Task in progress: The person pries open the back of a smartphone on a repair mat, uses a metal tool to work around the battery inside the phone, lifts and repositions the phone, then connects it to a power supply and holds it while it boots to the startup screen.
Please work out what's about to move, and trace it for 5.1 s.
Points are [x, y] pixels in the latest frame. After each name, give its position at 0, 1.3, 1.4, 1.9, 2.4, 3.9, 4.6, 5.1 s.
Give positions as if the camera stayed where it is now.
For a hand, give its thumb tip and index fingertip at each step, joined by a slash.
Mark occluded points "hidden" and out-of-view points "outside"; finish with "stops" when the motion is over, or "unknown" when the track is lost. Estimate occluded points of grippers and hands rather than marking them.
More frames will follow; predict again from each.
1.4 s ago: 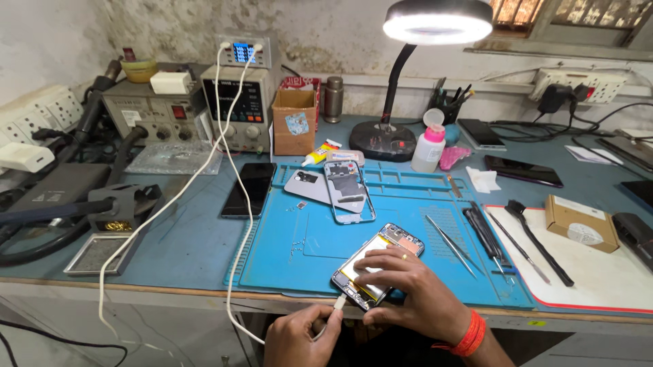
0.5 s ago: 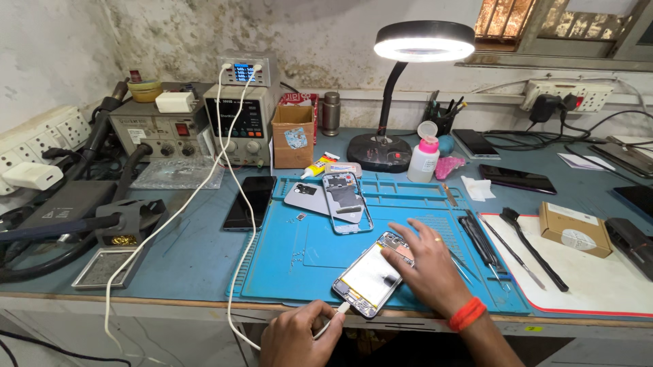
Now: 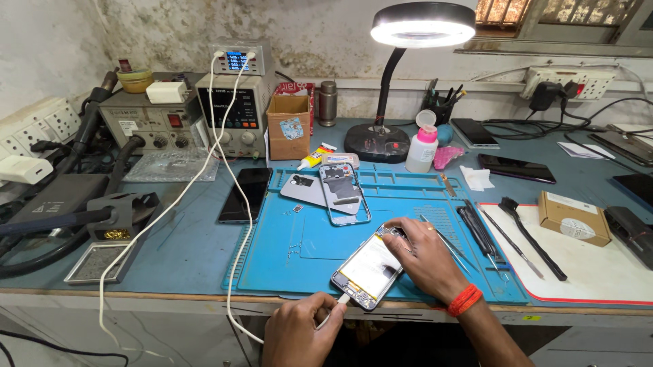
opened realme smartphone: [371, 268] [374, 266] [375, 267] [375, 267] [376, 266] [374, 266] [383, 261] [379, 225]
left hand: [342, 307]/[333, 310] [355, 311]/[351, 288] [356, 312]/[352, 289] [354, 310]/[350, 291] [353, 310]/[346, 288] [348, 312]/[348, 289] [389, 298]/[365, 232] [360, 245]/[360, 224]
right hand: [385, 237]/[388, 228] [394, 235]/[393, 225] [394, 236]/[393, 226] [390, 236]/[392, 226] [390, 236]/[392, 226] [415, 237]/[409, 240] [422, 239]/[425, 220] [442, 220]/[453, 206]

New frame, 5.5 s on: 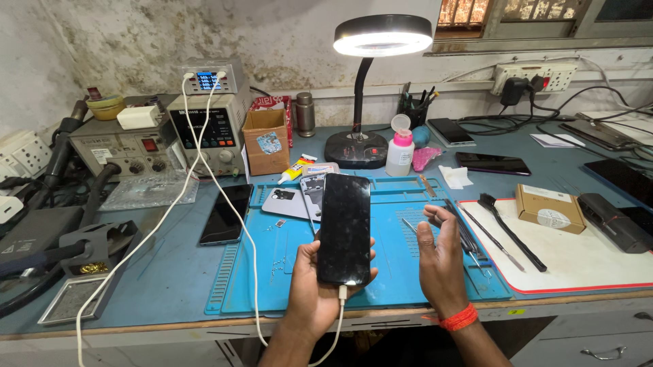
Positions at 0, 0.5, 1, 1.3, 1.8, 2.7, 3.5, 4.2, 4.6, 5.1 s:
opened realme smartphone: [345, 229] [352, 225] [354, 225] [357, 227] stops
left hand: [317, 238]/[354, 226] [316, 230]/[364, 225] [317, 233]/[365, 223] [321, 234]/[370, 226] stops
right hand: [422, 221]/[427, 210] [413, 227]/[404, 230] [406, 230]/[403, 234] stops

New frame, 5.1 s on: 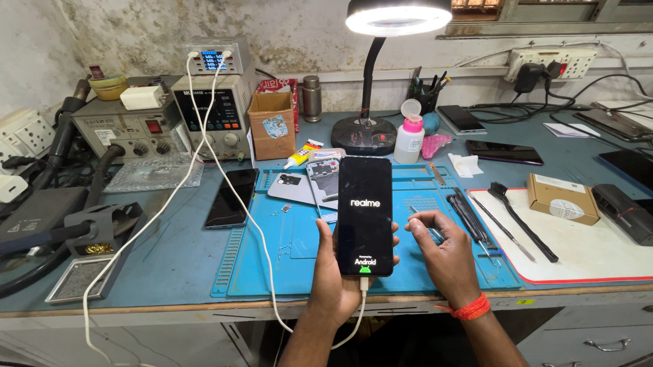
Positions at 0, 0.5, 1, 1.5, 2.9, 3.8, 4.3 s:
left hand: [316, 219]/[377, 215] [318, 219]/[379, 215] [319, 219]/[379, 215] [321, 219]/[379, 215] [333, 220]/[378, 217] [340, 223]/[379, 217] [322, 218]/[380, 216]

